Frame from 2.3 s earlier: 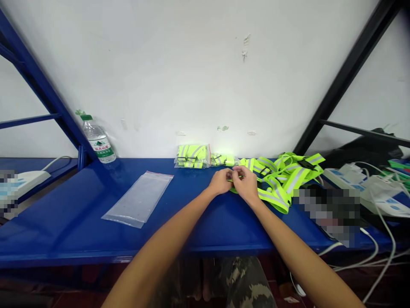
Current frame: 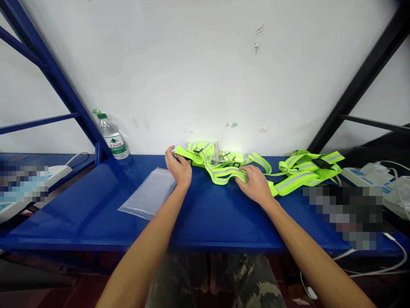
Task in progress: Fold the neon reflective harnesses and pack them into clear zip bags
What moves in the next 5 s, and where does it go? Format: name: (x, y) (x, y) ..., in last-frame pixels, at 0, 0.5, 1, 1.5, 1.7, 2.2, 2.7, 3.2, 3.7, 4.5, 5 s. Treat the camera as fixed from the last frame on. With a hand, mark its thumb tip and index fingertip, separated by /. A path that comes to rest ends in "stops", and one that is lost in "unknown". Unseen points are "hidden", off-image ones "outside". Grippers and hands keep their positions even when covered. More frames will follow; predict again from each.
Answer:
neon reflective harness with black buckle: (221, 169) (236, 176) (231, 180) (229, 172) (222, 164) (221, 170) (222, 173) (229, 170) (231, 175) (228, 181) (224, 186)
left hand: (176, 155)/(174, 147) (226, 179)/(233, 164) (217, 168)/(220, 163) (218, 169)/(219, 161) (191, 157)/(188, 150) (205, 157)/(200, 153) (200, 159)/(204, 159) (206, 181)/(205, 163) (164, 148)/(159, 139) (191, 171)/(206, 156) (202, 167)/(216, 153)
right hand: (237, 175)/(238, 167) (238, 169)/(233, 174) (225, 180)/(220, 173) (236, 172)/(234, 163) (232, 178)/(235, 165) (227, 182)/(227, 174) (235, 178)/(233, 176) (260, 166)/(263, 156) (282, 152)/(291, 156) (268, 150)/(276, 157) (242, 171)/(244, 170)

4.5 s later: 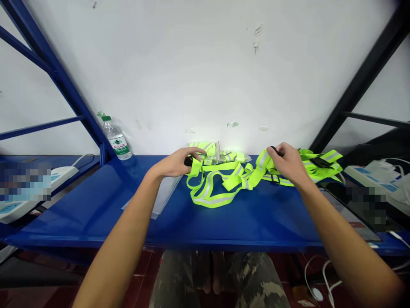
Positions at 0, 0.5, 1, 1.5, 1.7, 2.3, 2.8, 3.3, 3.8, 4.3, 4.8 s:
neon reflective harness with black buckle: (229, 180) (226, 184) (231, 184) (231, 184) (235, 184) (227, 190) (226, 192) (224, 192) (230, 191) (237, 190) (243, 179)
left hand: (192, 170)/(207, 155) (204, 166)/(217, 152) (218, 162)/(210, 155) (214, 168)/(211, 152) (227, 172)/(229, 153) (237, 172)/(239, 162) (250, 172)/(244, 159) (249, 174)/(253, 162) (248, 171)/(250, 167) (252, 187)/(254, 167) (221, 181)/(226, 168)
right hand: (269, 149)/(278, 156) (244, 170)/(245, 169) (246, 190)/(244, 182) (255, 190)/(255, 189) (258, 175)/(258, 176) (264, 170)/(262, 168) (257, 178)/(254, 177) (250, 189)/(247, 177) (270, 167)/(272, 168) (268, 158)/(271, 159) (293, 146)/(297, 141)

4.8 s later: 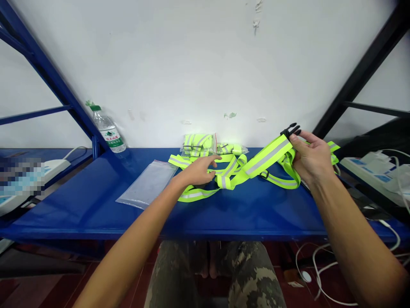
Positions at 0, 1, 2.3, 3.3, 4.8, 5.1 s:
neon reflective harness with black buckle: (238, 171) (244, 157) (228, 170) (231, 172) stops
left hand: (216, 173)/(222, 160) (175, 141)/(173, 134) (210, 154)/(210, 145) (212, 171)/(215, 155) (216, 173)/(218, 158) (219, 174)/(220, 158)
right hand: (289, 136)/(294, 132) (309, 139)/(318, 140) (234, 151)/(239, 163) (234, 154)/(234, 159) stops

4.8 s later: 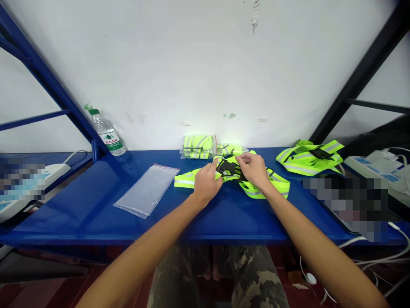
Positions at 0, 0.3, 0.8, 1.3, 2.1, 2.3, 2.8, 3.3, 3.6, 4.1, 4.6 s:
neon reflective harness with black buckle: (232, 175) (232, 176) (230, 176) (230, 176) (230, 165) (230, 165) (229, 159) (228, 160) (227, 161) (229, 164) (232, 163)
left hand: (217, 175)/(218, 159) (219, 176)/(221, 160) (211, 171)/(213, 154) (214, 173)/(215, 156) (220, 156)/(231, 146) (207, 140)/(213, 134) (190, 134)/(194, 133) (176, 134)/(180, 131) (180, 134)/(182, 124) (190, 138)/(190, 134) (187, 144)/(189, 137)
right hand: (236, 156)/(237, 162) (236, 154)/(235, 159) (235, 170)/(236, 172) (233, 169)/(237, 170) (243, 150)/(243, 148) (248, 165)/(247, 157) (265, 143)/(267, 142) unknown

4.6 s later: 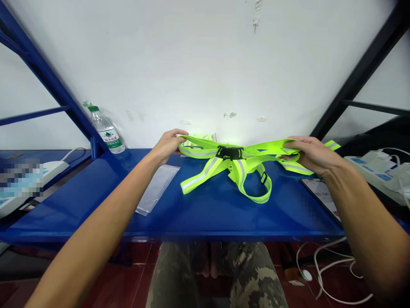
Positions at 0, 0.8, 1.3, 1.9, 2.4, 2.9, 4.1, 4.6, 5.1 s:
neon reflective harness with black buckle: (232, 162) (220, 166) (224, 157) (213, 171) (219, 167) (215, 176) (238, 169) (227, 143) (225, 140)
left hand: (187, 142)/(189, 136) (196, 116)/(196, 111) (180, 136)/(176, 135) (193, 129)/(194, 123) (176, 147)/(176, 139) (179, 144)/(176, 138) (193, 160)/(190, 161) (196, 101)/(190, 106) (223, 91)/(211, 78)
right hand: (281, 146)/(286, 149) (236, 169)/(235, 162) (268, 139)/(269, 134) (242, 187)/(236, 174) (272, 149)/(272, 146) (247, 194)/(249, 192) (285, 135)/(284, 140) (257, 145)/(267, 140) (214, 111)/(219, 107)

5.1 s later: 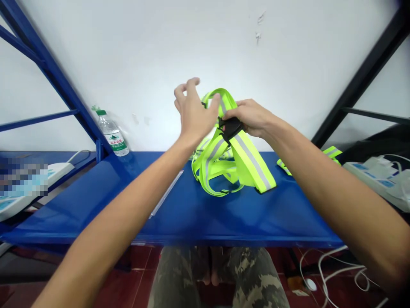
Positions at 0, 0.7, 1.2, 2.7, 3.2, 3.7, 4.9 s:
neon reflective harness with black buckle: (229, 144) (232, 141) (221, 127) (219, 184) (222, 183) (219, 185) (227, 176)
left hand: (228, 99)/(217, 86) (215, 117)/(233, 104) (199, 104)/(199, 98) (208, 194)/(202, 182) (226, 178)/(206, 156) (210, 165)/(203, 150) (200, 130)/(203, 128)
right hand: (219, 116)/(223, 113) (254, 106)/(256, 106) (278, 74)/(281, 73) (220, 197)/(222, 196) (233, 163)/(234, 160) (234, 151)/(237, 150) (273, 126)/(268, 125)

